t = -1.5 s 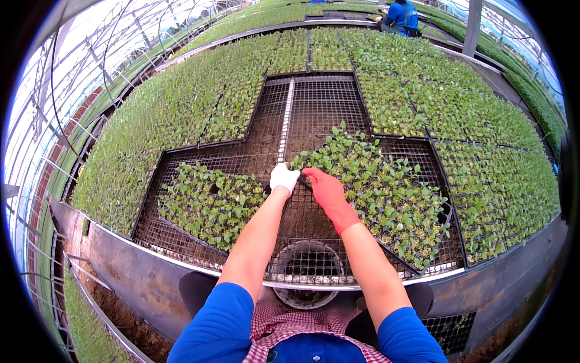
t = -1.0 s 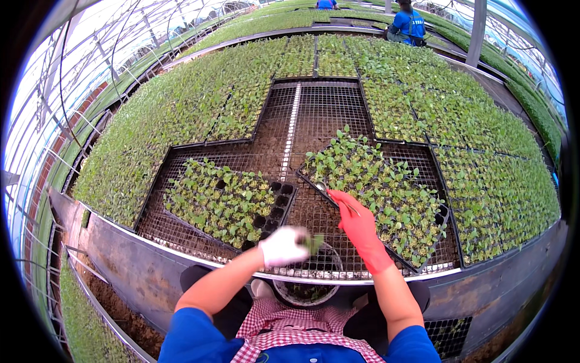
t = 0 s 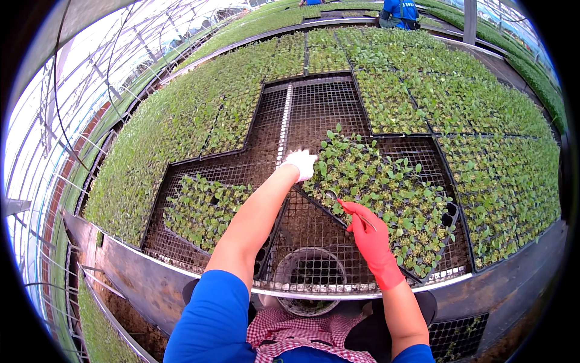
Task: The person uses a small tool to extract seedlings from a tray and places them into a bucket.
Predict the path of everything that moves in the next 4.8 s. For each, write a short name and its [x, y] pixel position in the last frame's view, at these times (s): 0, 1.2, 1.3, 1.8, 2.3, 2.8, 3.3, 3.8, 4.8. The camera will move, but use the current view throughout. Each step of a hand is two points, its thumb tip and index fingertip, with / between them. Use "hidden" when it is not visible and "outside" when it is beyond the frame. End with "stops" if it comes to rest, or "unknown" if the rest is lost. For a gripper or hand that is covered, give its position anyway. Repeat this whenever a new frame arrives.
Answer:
small metal spoon with red grip: [348, 210] [353, 206] [353, 205] [353, 204] [353, 204] [356, 202] [359, 200] [360, 199] [421, 185]
left hand: [310, 166]/[315, 156] [292, 164]/[294, 160] [303, 156]/[303, 153] [317, 161]/[311, 152] [307, 155]/[305, 151] [324, 159]/[319, 153] [314, 148]/[311, 145] [321, 147]/[327, 139] [348, 155]/[352, 148]
right hand: [352, 216]/[346, 205] [359, 214]/[354, 203] [360, 215]/[355, 203] [360, 216]/[354, 203] [362, 215]/[356, 202] [363, 213]/[358, 199] [364, 212]/[361, 198] [364, 212]/[361, 198] [426, 195]/[422, 181]

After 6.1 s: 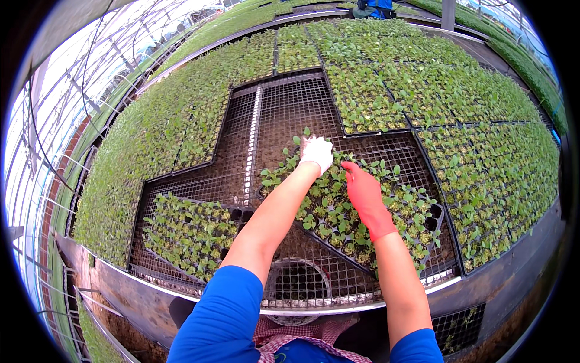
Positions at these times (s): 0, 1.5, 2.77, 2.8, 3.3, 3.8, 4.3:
small metal spoon with red grip: [345, 166] [334, 165] [403, 216] [397, 217] [364, 215] [346, 208] [340, 207]
left hand: [331, 155]/[327, 151] [340, 143]/[333, 136] [306, 274]/[308, 266] [312, 259]/[312, 251] [322, 190]/[318, 184] [315, 193]/[311, 190] [315, 196]/[312, 190]
right hand: [347, 174]/[345, 164] [338, 179]/[334, 171] [417, 218]/[410, 214] [410, 219]/[402, 215] [364, 221]/[364, 212] [349, 214]/[347, 207] [344, 215]/[341, 206]

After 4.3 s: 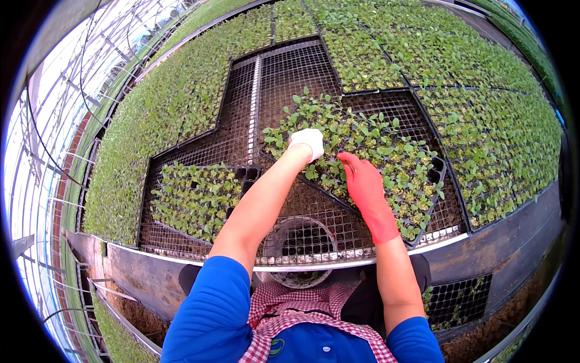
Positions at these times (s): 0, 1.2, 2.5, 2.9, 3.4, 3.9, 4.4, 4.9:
small metal spoon with red grip: [341, 158] [335, 158] [342, 154] [346, 155] [348, 154] [349, 150] [334, 158] [320, 150]
left hand: [317, 151]/[314, 146] [321, 149]/[317, 144] [323, 135]/[320, 132] [312, 129]/[318, 125] [316, 137]/[307, 135] [309, 149]/[302, 145] stops
right hand: [346, 166]/[342, 157] [340, 167]/[337, 157] [346, 163]/[343, 153] [349, 163]/[347, 154] [350, 160]/[347, 151] [354, 156]/[350, 148] [339, 164]/[334, 157] [326, 157]/[321, 149]

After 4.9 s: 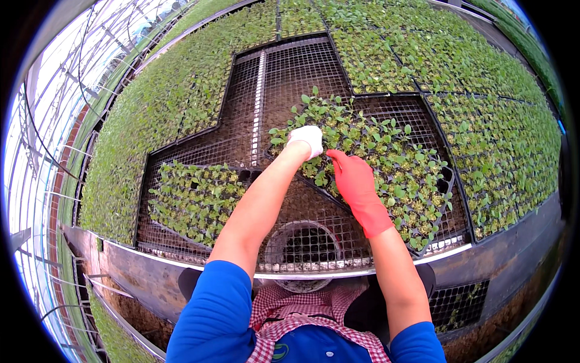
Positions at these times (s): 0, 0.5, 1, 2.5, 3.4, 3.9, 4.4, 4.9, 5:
small metal spoon with red grip: [330, 154] [338, 162] [337, 172] [326, 176] [326, 175] [324, 176] [319, 177] [311, 182] [309, 182]
left hand: [317, 149]/[311, 145] [301, 185]/[299, 187] [292, 291]/[297, 279] [284, 171]/[283, 167] [303, 166]/[297, 161] [300, 171]/[296, 166] [299, 173]/[292, 170] [307, 162]/[297, 162] [305, 164]/[298, 161]
right hand: [336, 162]/[331, 154] [343, 168]/[339, 160] [342, 176]/[337, 168] [329, 180]/[324, 173] [331, 178]/[327, 171] [328, 179]/[324, 172] [324, 184]/[320, 175] [316, 199]/[310, 188] [314, 202]/[309, 191]

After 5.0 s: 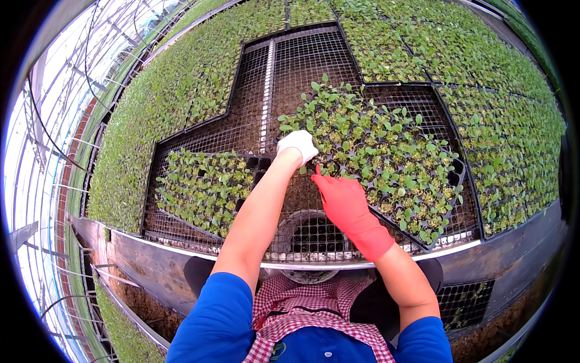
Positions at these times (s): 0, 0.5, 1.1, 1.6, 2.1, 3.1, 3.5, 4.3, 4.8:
small metal spoon with red grip: [318, 170] [319, 171] [320, 168] [331, 163] [331, 167] [333, 164] [345, 157] [386, 132] [343, 142]
left hand: [315, 152]/[308, 150] [314, 154]/[305, 151] [313, 146]/[302, 146] [301, 246]/[294, 243] [303, 272]/[305, 261] [319, 165]/[307, 156] [323, 162]/[310, 152] [330, 132]/[327, 125] [330, 135]/[325, 130]
right hand: [324, 190]/[318, 179] [327, 193]/[317, 177] [325, 185]/[319, 172] [337, 169]/[333, 159] [335, 172]/[330, 164] [337, 170]/[333, 160] [350, 162]/[346, 152] [394, 136]/[387, 127] [351, 159]/[345, 148]

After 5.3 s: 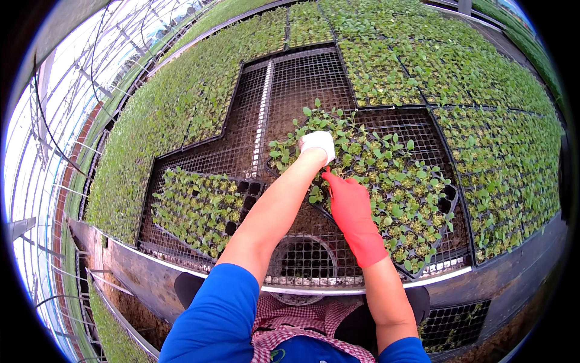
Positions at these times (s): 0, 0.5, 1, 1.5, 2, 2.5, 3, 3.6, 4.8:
small metal spoon with red grip: [328, 171] [330, 171] [355, 161] [365, 182] [376, 177] [402, 171] [395, 178] [360, 180] [356, 175]
left hand: [331, 154]/[322, 151] [320, 148]/[313, 141] [277, 303]/[279, 292] [300, 195]/[303, 185] [304, 148]/[321, 136] [329, 195]/[325, 187] [341, 164]/[338, 158] [322, 167]/[317, 160] [337, 165]/[326, 161]
right hand: [335, 190]/[329, 176] [336, 187]/[330, 175] [365, 172]/[360, 159] [381, 190]/[371, 178] [391, 186]/[382, 175] [417, 179]/[409, 168] [406, 185]/[400, 176] [367, 188]/[363, 179] [364, 181]/[360, 174]

